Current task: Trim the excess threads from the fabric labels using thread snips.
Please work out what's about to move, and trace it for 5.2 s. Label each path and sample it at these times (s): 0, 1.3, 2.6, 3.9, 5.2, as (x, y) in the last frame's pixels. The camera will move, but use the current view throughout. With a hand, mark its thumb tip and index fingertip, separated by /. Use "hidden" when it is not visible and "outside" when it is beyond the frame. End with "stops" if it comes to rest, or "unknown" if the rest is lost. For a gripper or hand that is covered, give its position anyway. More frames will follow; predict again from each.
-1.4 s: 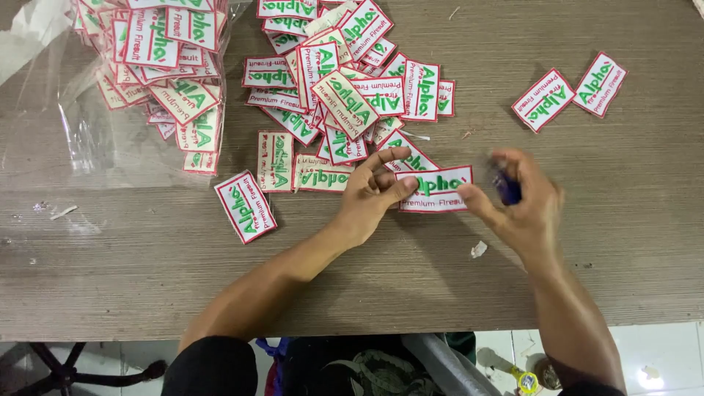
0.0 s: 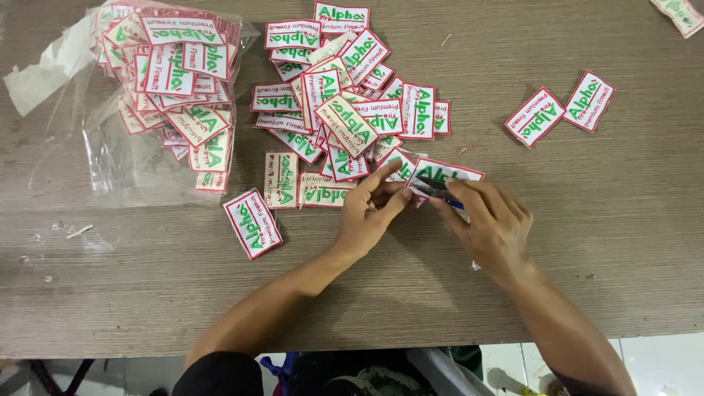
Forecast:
red-bordered white Alpha fabric label: (445, 183) (430, 205) (409, 224) (411, 229) (405, 196)
blue-handled thread snips: (442, 192) (465, 190) (457, 202) (476, 212) (466, 210)
left hand: (412, 193)/(402, 160) (412, 191)/(411, 183) (405, 201)/(417, 193) (416, 205)/(423, 209) (414, 196)/(413, 175)
right hand: (437, 197)/(450, 181) (458, 189)/(469, 172) (445, 201)/(459, 190) (456, 218)/(470, 205) (445, 213)/(457, 197)

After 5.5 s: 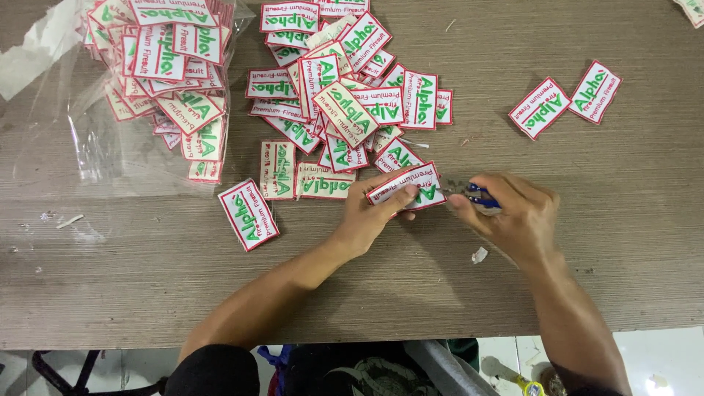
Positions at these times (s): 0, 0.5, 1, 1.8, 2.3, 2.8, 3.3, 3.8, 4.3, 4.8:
red-bordered white Alpha fabric label: (407, 188) (404, 189) (404, 188) (405, 189) (404, 189) (406, 193) (401, 187) (401, 185) (392, 180) (407, 205)
blue-handled thread snips: (471, 194) (458, 195) (462, 193) (454, 196) (495, 206) (432, 217) (453, 218) (453, 199) (458, 183) (462, 182)
left hand: (418, 191)/(417, 170) (419, 192)/(418, 173) (416, 190)/(415, 172) (417, 192)/(415, 176) (416, 190)/(412, 174) (421, 195)/(420, 180) (409, 188)/(406, 174) (409, 185)/(406, 173) (395, 171)/(393, 166) (413, 187)/(409, 188)
right hand: (450, 194)/(474, 186) (443, 195)/(471, 191) (444, 198)/(456, 196) (437, 201)/(456, 194) (447, 204)/(463, 173) (444, 199)/(427, 193) (442, 201)/(432, 206) (425, 206)/(434, 207) (451, 186)/(444, 177) (468, 184)/(455, 178)

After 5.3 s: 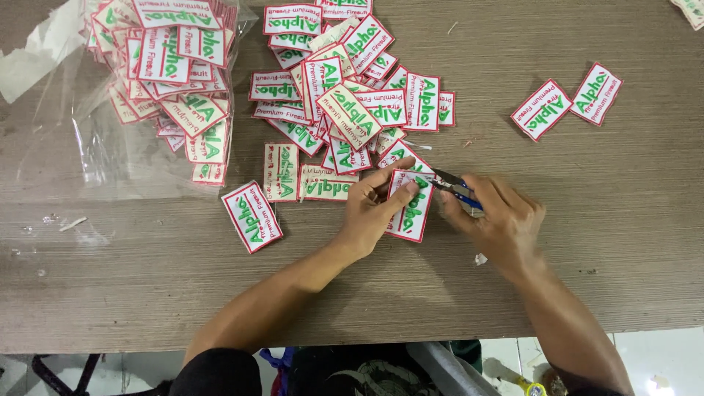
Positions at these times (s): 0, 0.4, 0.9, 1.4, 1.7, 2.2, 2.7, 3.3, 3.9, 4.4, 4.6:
red-bordered white Alpha fabric label: (408, 206) (409, 204) (410, 207) (406, 205) (406, 205) (413, 207) (431, 199) (431, 211) (421, 211) stops
blue-handled thread snips: (458, 190) (463, 196) (454, 194) (457, 197) (462, 196) (478, 188) (468, 199) (463, 211) (450, 183) stops
left hand: (417, 188)/(415, 162) (414, 187)/(411, 163) (421, 189)/(410, 156) (416, 183)/(410, 168) (413, 178)/(410, 172) (420, 186)/(414, 175) (425, 180)/(431, 170) (424, 193)/(422, 164) (423, 191)/(424, 166) (420, 189)/(420, 160) (419, 187)/(420, 157)
right hand: (445, 190)/(462, 183) (447, 192)/(457, 191) (442, 197)/(459, 191) (442, 200)/(462, 194) (449, 195)/(466, 196) (457, 192)/(473, 190) (441, 191)/(453, 177) (442, 199)/(438, 199) (454, 185)/(460, 171) stops

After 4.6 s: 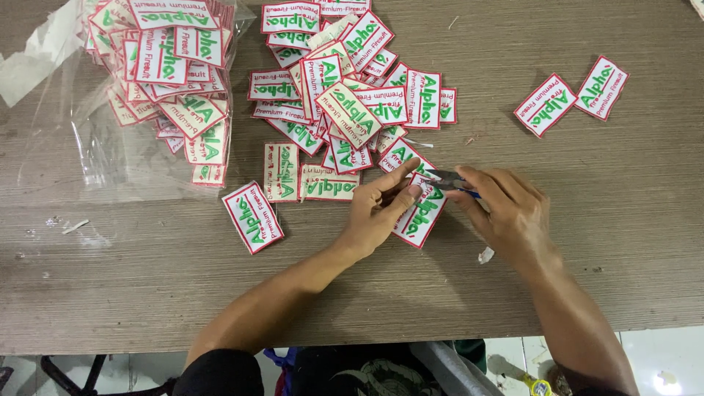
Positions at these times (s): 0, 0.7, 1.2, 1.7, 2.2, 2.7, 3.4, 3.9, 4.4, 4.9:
blue-handled thread snips: (452, 183) (458, 185) (455, 189) (464, 190) (462, 193) (461, 194) (454, 222) (547, 191) (473, 212) (453, 213)
left hand: (420, 187)/(420, 156) (416, 194)/(416, 163) (419, 196)/(419, 162) (422, 196)/(420, 161) (423, 196)/(420, 163) (424, 201)/(421, 158) (425, 205)/(420, 166) (421, 191)/(413, 155) stops
right hand: (452, 187)/(457, 171) (459, 190)/(467, 177) (460, 192)/(465, 181) (459, 188)/(474, 183) (453, 191)/(472, 191) (454, 193)/(462, 182) (442, 205)/(436, 195) (537, 159)/(536, 169) (441, 191)/(443, 183) (453, 197)/(443, 199)

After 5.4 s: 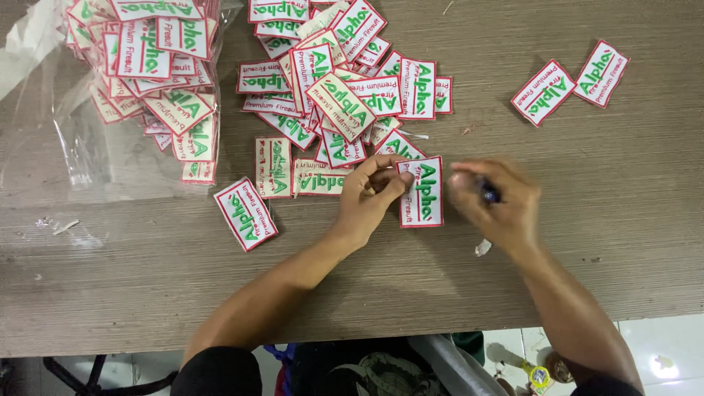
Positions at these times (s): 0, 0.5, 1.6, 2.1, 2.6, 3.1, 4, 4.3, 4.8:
red-bordered white Alpha fabric label: (420, 192) (417, 200) (418, 191) (423, 191) (424, 196) (435, 204) (423, 195) (425, 204) (420, 206)
blue-handled thread snips: (485, 190) (454, 193) (452, 182) (460, 182) (449, 193) (445, 192) (467, 187) (453, 189) (460, 191)
left hand: (407, 177)/(405, 161) (419, 185)/(417, 172) (410, 180)/(398, 149) (411, 177)/(398, 147) (414, 185)/(403, 151) (421, 196)/(416, 152) (415, 183)/(412, 167) (426, 186)/(424, 177) (425, 191)/(428, 168)
right hand: (453, 180)/(457, 163) (430, 194)/(432, 179) (434, 182)/(451, 171) (446, 179)/(451, 174) (431, 191)/(448, 185) (434, 184)/(432, 170) (446, 187)/(466, 178) (441, 188)/(457, 185) (444, 191)/(465, 185)

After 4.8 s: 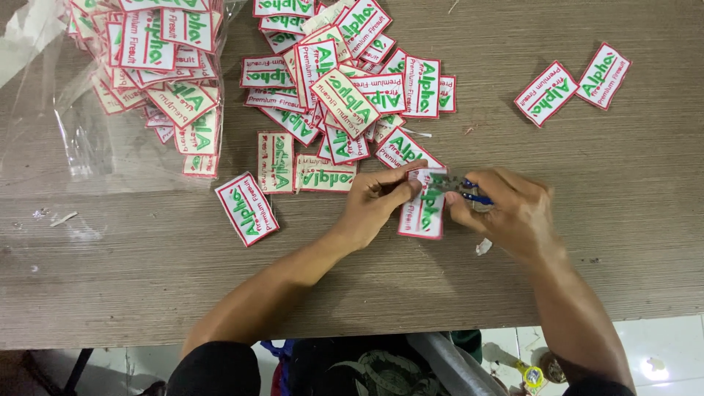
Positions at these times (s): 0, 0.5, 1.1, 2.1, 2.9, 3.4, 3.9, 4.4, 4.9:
red-bordered white Alpha fabric label: (424, 204) (419, 213) (426, 189) (417, 189) (416, 194) (419, 195) (418, 195) (418, 197) (418, 191)
blue-handled thread snips: (464, 189) (466, 198) (473, 178) (458, 180) (452, 185) (468, 188) (459, 187) (454, 190) (475, 187)
left hand: (429, 189)/(432, 166) (421, 190)/(421, 157) (431, 196)/(433, 174) (424, 184)/(422, 169) (421, 179)/(424, 179) (419, 184)/(422, 183) (418, 183)/(424, 180) (419, 187)/(426, 179) (419, 185)/(418, 163)
right hand: (447, 189)/(469, 184) (448, 198)/(470, 195) (453, 167)/(458, 197) (442, 178)/(470, 172) (435, 185)/(464, 180) (442, 189)/(469, 179) (440, 186)/(472, 186) (433, 192)/(471, 187) (448, 189)/(474, 180)

